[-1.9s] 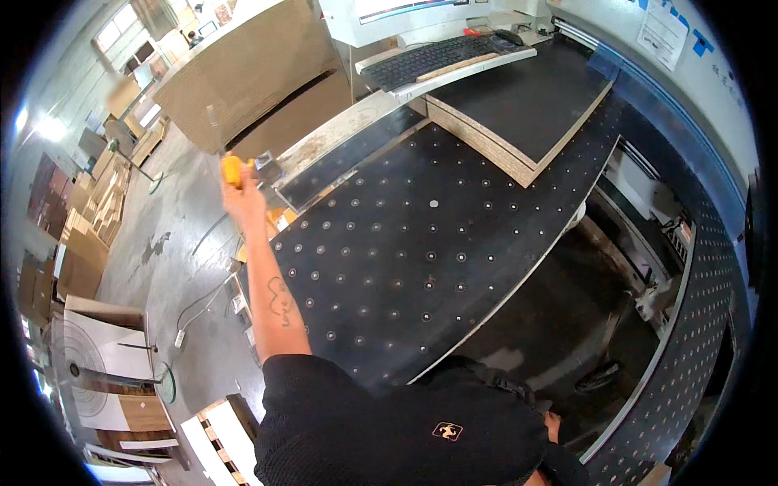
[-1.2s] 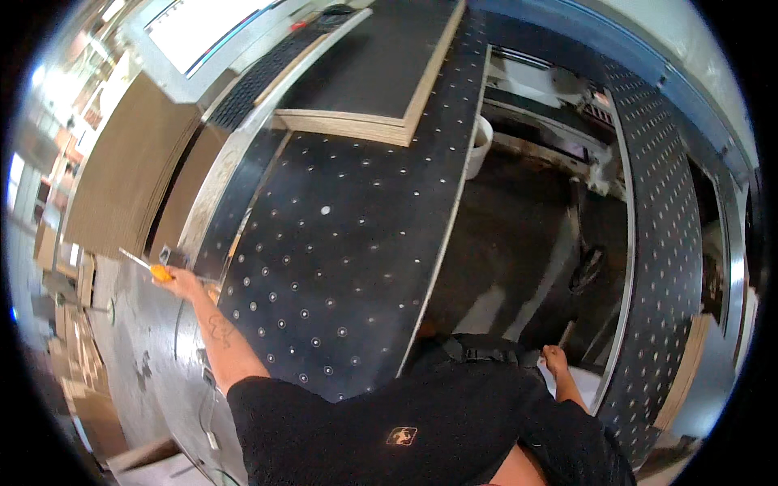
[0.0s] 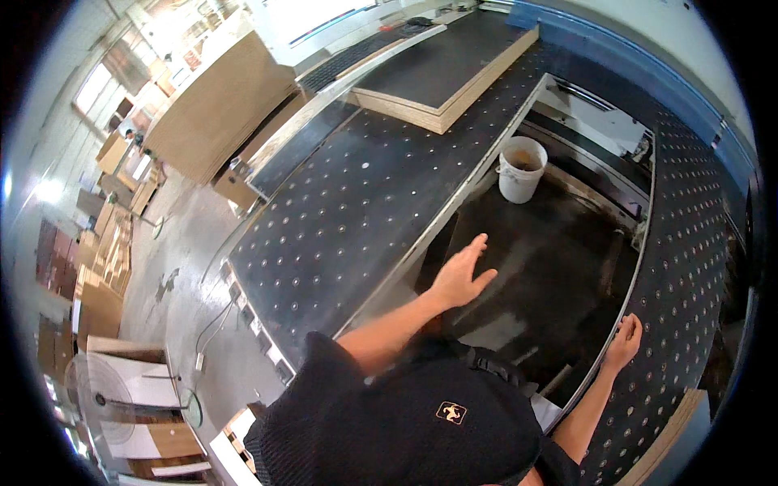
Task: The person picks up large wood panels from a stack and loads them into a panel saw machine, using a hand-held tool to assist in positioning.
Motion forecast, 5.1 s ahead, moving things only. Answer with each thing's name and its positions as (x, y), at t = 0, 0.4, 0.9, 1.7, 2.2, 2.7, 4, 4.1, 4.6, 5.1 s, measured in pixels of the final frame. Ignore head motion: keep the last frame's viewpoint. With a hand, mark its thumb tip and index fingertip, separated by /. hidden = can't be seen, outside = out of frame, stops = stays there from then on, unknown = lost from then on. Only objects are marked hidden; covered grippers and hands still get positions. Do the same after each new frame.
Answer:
yellow air blow gun with hose: hidden hidden hidden hidden hidden hidden (332, 178) (311, 173) (201, 145) hidden
left hand: (493, 274)/(482, 234) (346, 326)/(312, 298) (354, 343)/(319, 306) (209, 379)/(198, 370) (215, 367)/(216, 374) (191, 280)/(193, 283) (185, 253)/(187, 260) (187, 261)/(187, 268) (210, 206)/(216, 207) (195, 202)/(207, 208)
right hand: (629, 320)/(630, 315) (630, 317)/(631, 313) (554, 269)/(558, 256) (310, 242)/(319, 240) (262, 232)/(272, 231) (216, 197)/(225, 196) (325, 172)/(329, 173) (314, 154)/(318, 155) (195, 123)/(199, 125) (167, 177)/(167, 179)

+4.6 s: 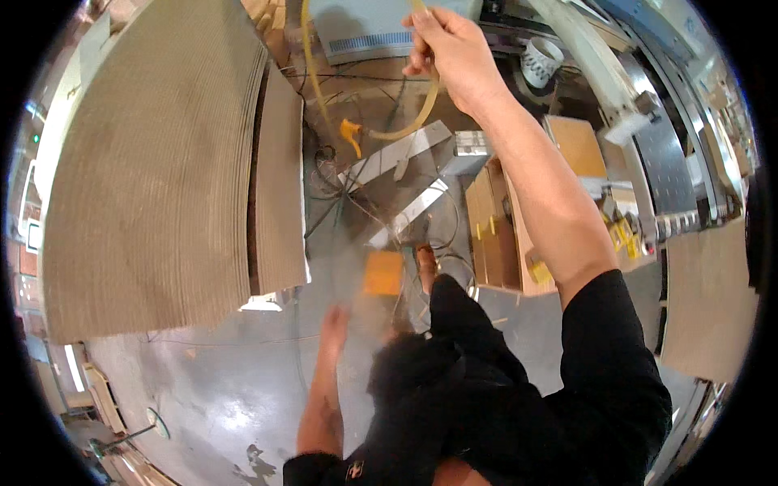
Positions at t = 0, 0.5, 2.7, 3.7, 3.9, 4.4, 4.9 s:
yellow air blow gun with hose: (351, 131) hidden (636, 127) (564, 255) (559, 258) (592, 235) (664, 111)
left hand: (343, 308)/(340, 302) (392, 315)/(434, 288) (625, 131)/(602, 118) (552, 237)/(538, 225) (564, 256)/(554, 249) (594, 239)/(588, 218) (660, 118)/(657, 103)
right hand: (417, 14)/(402, 29) (587, 244)/(566, 261) (624, 338)/(621, 341) (656, 338)/(653, 340) (655, 328)/(653, 328) (649, 334)/(647, 335) (642, 321)/(640, 322)

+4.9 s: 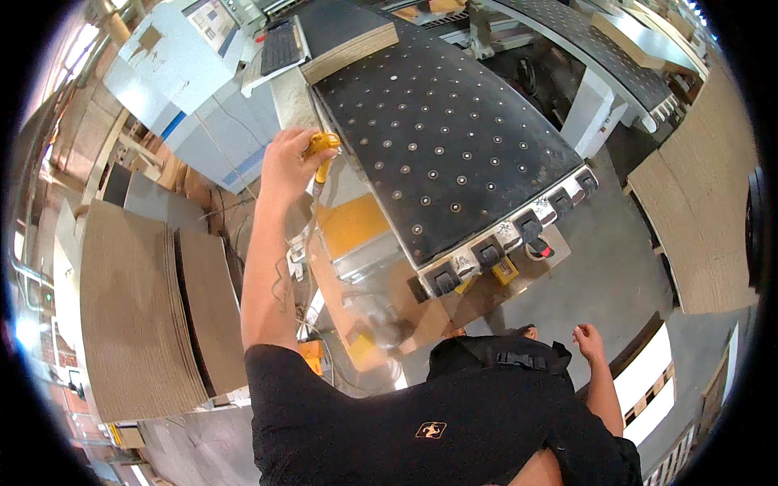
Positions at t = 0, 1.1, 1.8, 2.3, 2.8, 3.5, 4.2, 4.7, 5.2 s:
stack of black laminated wood panels: (340, 33) (340, 33) (340, 33) (340, 33) (340, 33) (346, 30) (351, 7) (368, 8) (367, 80)
yellow-handled scraper blade: hidden hidden hidden hidden hidden hidden (405, 17) outside (425, 32)
left hand: (331, 155)/(321, 138) (530, 157)/(507, 122) (537, 110)/(514, 94) (506, 65)/(483, 58) (434, 49)/(413, 55) (386, 46)/(372, 63) (406, 45)/(396, 58) (436, 46)/(425, 60) (473, 68)/(469, 91)
right hand: (577, 330)/(578, 330) (621, 301)/(619, 305) (668, 155)/(661, 154) (589, 28)/(582, 28) (470, 34)/(466, 39) (450, 119)/(444, 125) (412, 12)/(407, 14) outside (432, 30)/(426, 30)

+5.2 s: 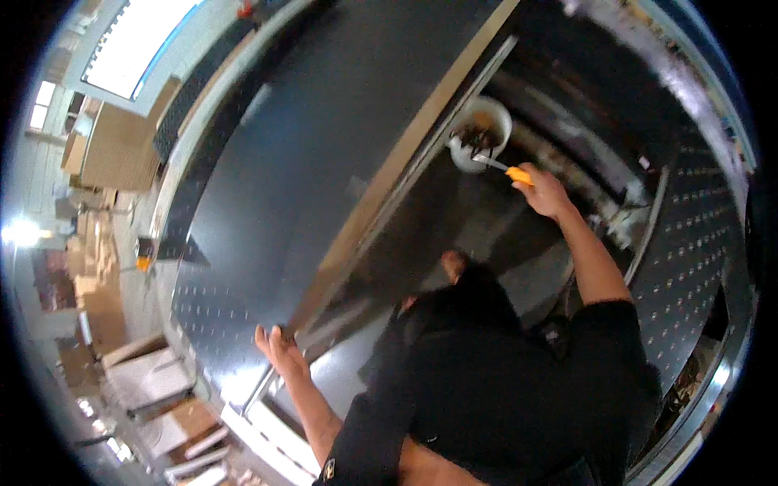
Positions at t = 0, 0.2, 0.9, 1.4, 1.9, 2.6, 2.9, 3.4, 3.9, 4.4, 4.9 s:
stack of black laminated wood panels: (322, 152) (306, 178) (318, 176) (325, 183) (288, 216) (269, 210) (230, 191) stops
stack of black laminated wood panels: outside outside outside outside outside outside outside outside outside outside (572, 474)
yellow-handled scraper blade: (511, 171) (421, 261) hidden hidden hidden hidden hidden hidden hidden hidden hidden
left hand: (274, 330)/(259, 323) (250, 344)/(244, 340) (226, 379)/(227, 373) (221, 390)/(216, 396) (194, 382)/(182, 390) (244, 209)/(232, 167) (338, 219)/(348, 161) (580, 424)/(604, 411) (630, 447)/(639, 425) (596, 470)/(603, 448) (636, 396)/(641, 374)
right hand: (518, 185)/(522, 170) (435, 256)/(424, 249) (373, 248)/(370, 232) (550, 93)/(562, 91) (427, 143)/(434, 126) (319, 191)/(334, 170) (357, 223)/(378, 192) outside outside outside (505, 477)/(500, 481)

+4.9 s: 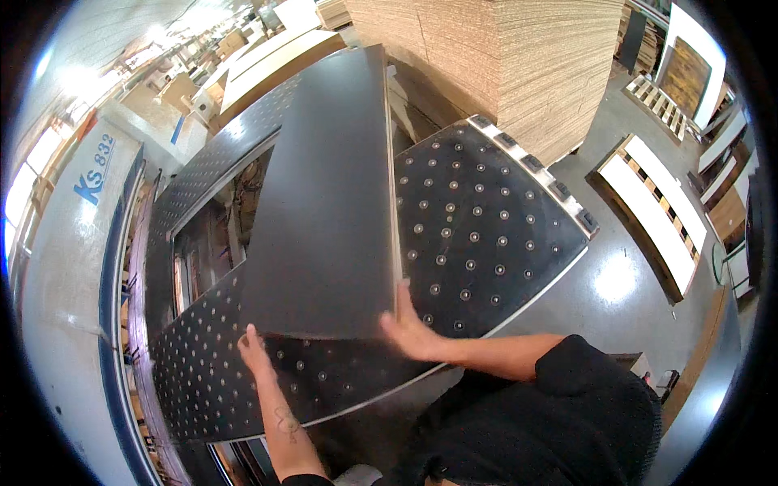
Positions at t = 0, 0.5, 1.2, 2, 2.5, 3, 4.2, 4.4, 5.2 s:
stack of black laminated wood panels: (328, 200) (311, 274) (275, 374) (222, 478) outside outside outside stops
left hand: (248, 329)/(247, 333) (291, 480)/(288, 480) outside/(305, 467) outside outside outside outside stops
right hand: (384, 318)/(399, 283) (455, 197)/(461, 188) (464, 124)/(450, 137) (314, 233)/(324, 232) (207, 307)/(216, 301) (172, 376)/(175, 369) (147, 394)/(153, 387) (150, 398)/(149, 390) (151, 403)/(154, 396)

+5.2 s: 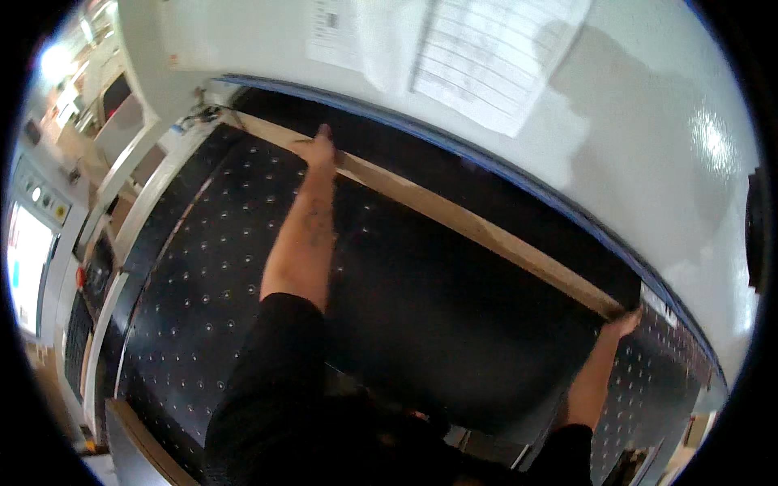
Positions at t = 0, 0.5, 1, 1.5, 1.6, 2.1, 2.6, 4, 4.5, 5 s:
stack of black laminated wood panels: (459, 200) (454, 194) (453, 198) (433, 204) (433, 204) (454, 160) (444, 181) (450, 180) (450, 152) (450, 152)
left hand: (317, 128)/(295, 142) (329, 130)/(301, 140) (361, 147)/(332, 147) (229, 199)/(219, 188) (169, 220)/(165, 209) (264, 203)/(239, 189) (400, 165)/(355, 165) (419, 187)/(379, 181) (251, 187)/(240, 172) (67, 208)/(49, 192)
right hand: (637, 296)/(634, 295) (622, 295)/(622, 309) (587, 285)/(585, 277) (441, 303)/(447, 282) (453, 284)/(463, 264) (647, 284)/(649, 296) (626, 273)/(630, 282) (608, 302)/(604, 295) (450, 319)/(461, 296) (372, 337)/(393, 303)

